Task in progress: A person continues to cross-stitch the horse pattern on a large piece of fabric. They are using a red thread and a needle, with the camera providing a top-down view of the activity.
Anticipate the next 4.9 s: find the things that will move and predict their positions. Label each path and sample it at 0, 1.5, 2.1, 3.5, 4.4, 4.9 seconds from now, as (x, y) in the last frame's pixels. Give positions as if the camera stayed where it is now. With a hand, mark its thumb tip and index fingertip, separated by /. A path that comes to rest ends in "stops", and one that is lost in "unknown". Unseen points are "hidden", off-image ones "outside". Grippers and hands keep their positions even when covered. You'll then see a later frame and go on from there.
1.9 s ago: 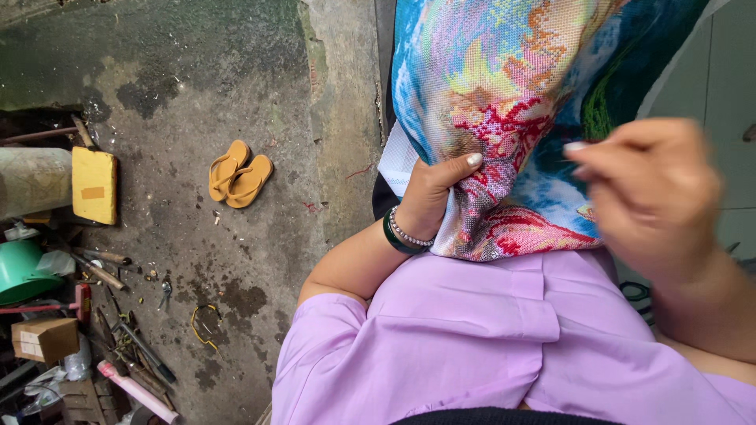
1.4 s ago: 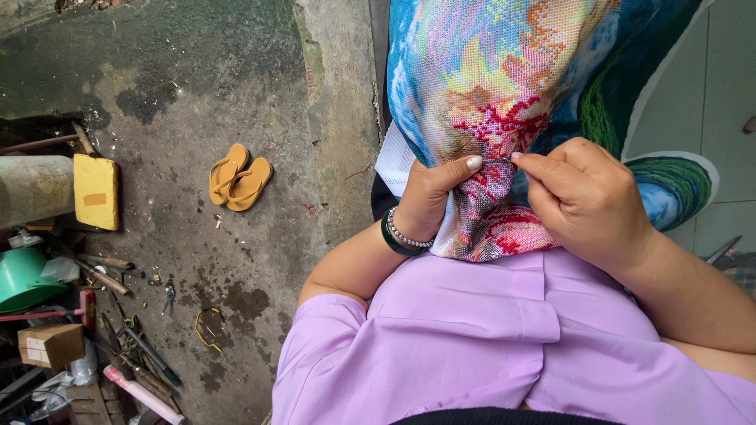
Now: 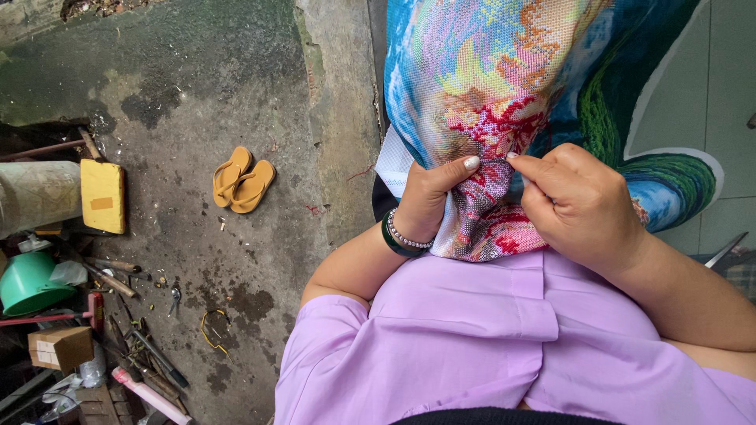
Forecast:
large colorful cross-stitch fabric: (520, 118) (520, 121) (518, 120) (517, 120) (543, 122) (516, 72)
needle with red thread: (497, 159) (501, 163) (501, 159) (504, 157) (475, 151) hidden
left hand: (478, 160)/(475, 124) (484, 165)/(478, 125) (485, 165)/(479, 122) (484, 165)/(477, 122) (461, 155)/(460, 118) (318, 98)/(312, 89)
right hand: (533, 175)/(511, 159) (529, 175)/(512, 160) (551, 154)/(524, 147) (534, 140)/(505, 146) (714, 112)/(729, 85) (754, 116)/outside

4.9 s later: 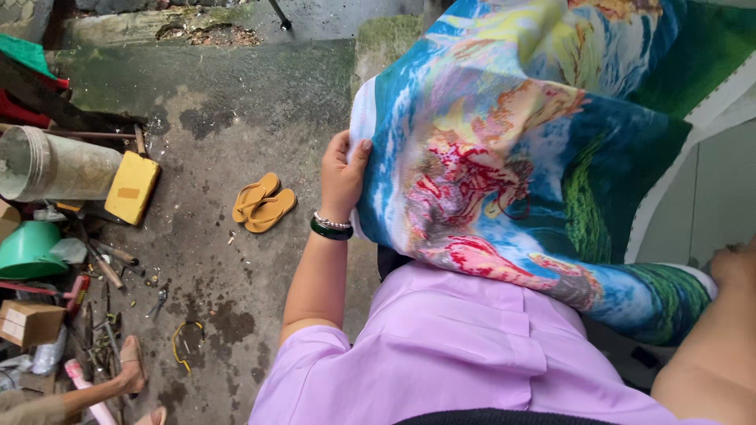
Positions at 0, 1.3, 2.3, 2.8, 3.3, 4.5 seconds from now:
large colorful cross-stitch fabric: (526, 159) (600, 155) (593, 127) stops
small whitish thimble: hidden hidden hidden (633, 189) (516, 177) (521, 200)
left hand: (367, 142)/(364, 134) (516, 284)/(530, 262) (275, 243)/(301, 226) (359, 119)/(360, 114) (508, 190)/(510, 168) (512, 215)/(511, 202)
right hand: (728, 253)/outside (693, 254)/(700, 249) unknown

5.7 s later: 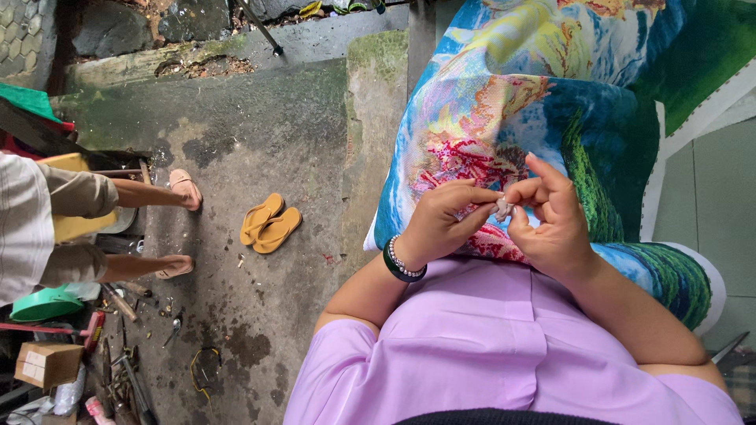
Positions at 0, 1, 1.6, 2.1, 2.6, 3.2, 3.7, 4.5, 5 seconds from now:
large colorful cross-stitch fabric: (543, 124) (543, 124) (543, 124) (543, 124) (543, 124) (543, 124) (544, 129) (503, 137) (499, 145)
small whitish thimble: (502, 209) (490, 216) (499, 219) (503, 223) (490, 232) (485, 257) hidden hidden (490, 212)
left hand: (495, 207)/(502, 198) (488, 204)/(494, 198) (495, 214)/(503, 211) (501, 221)/(501, 218) (494, 206)/(510, 196) (492, 238)/(497, 227) (397, 160)/(409, 184) (432, 175)/(435, 153) (454, 219)/(454, 206)
right hand: (516, 209)/(532, 157) (493, 228)/(484, 182) (516, 234)/(523, 189) (530, 237)/(513, 161) (520, 211)/(501, 167) (493, 253)/(478, 190) (481, 207)/(466, 193) (455, 246)/(437, 237) (489, 235)/(481, 228)

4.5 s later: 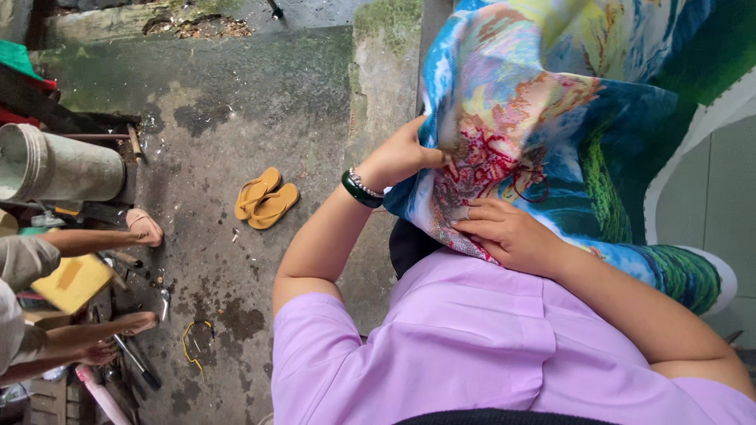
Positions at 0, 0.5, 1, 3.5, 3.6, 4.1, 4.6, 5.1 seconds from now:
large colorful cross-stitch fabric: (555, 130) (554, 136) (569, 141) (559, 161) stops
needle with red thread: hidden hidden (523, 196) (609, 223) (560, 193) (519, 197) stops
small whitish thimble: hidden (515, 206) (543, 185) (646, 203) (595, 166) (556, 193) stops
left hand: (452, 162)/(456, 139) (473, 209)/(473, 196) (511, 187)/(513, 173) (495, 192)/(494, 162) (494, 192)/(494, 166) stops
right hand: (471, 237)/(453, 227) (511, 230)/(505, 222) (528, 205)/(527, 191) (670, 237)/(644, 240) (598, 201)/(581, 196) (538, 208)/(527, 197) stops

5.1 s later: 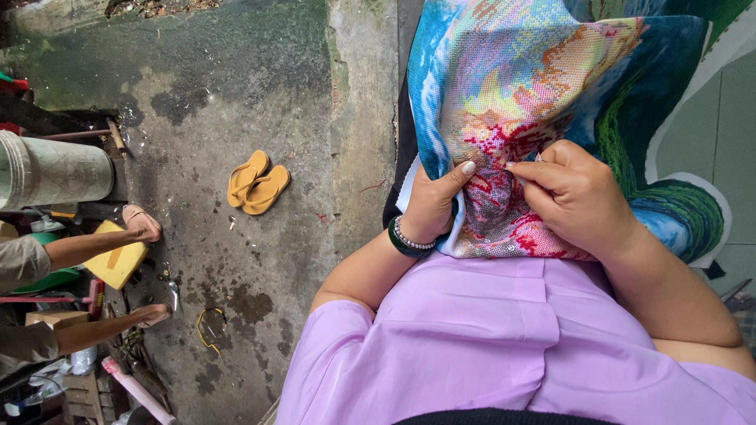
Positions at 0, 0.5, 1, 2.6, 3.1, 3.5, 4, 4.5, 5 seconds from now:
needle with red thread: (500, 166) (504, 172) (504, 175) hidden (674, 140) (502, 171) (500, 172) (505, 176) (507, 176)
left hand: (474, 164)/(473, 135) (476, 165)/(476, 135) (481, 168)/(484, 138) (497, 168)/(492, 142) (485, 171)/(487, 139) (480, 176)/(488, 143) (481, 178)/(489, 142) stops

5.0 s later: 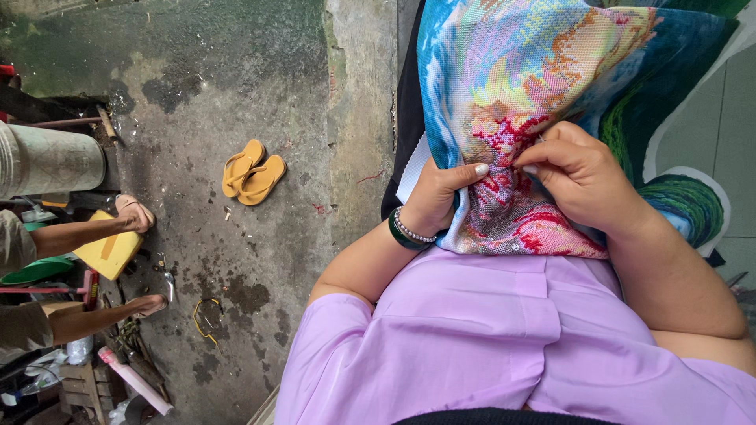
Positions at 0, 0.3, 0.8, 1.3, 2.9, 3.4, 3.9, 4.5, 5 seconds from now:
needle with red thread: (510, 168) (511, 168) (512, 168) (509, 166) hidden hidden (628, 250) (506, 172) (506, 173)
small whitish thimble: hidden hidden hidden hidden hidden hidden (683, 216) (546, 163) hidden
left hand: (488, 171)/(493, 132) (489, 171)/(496, 134) (491, 172)/(498, 132) (493, 173)/(497, 128) (489, 155)/(484, 132) (491, 149)/(485, 130) (487, 167)/(486, 132) stops
right hand: (529, 162)/(516, 163) (529, 162)/(517, 163) (530, 163)/(519, 165) (514, 166)/(528, 151) unknown

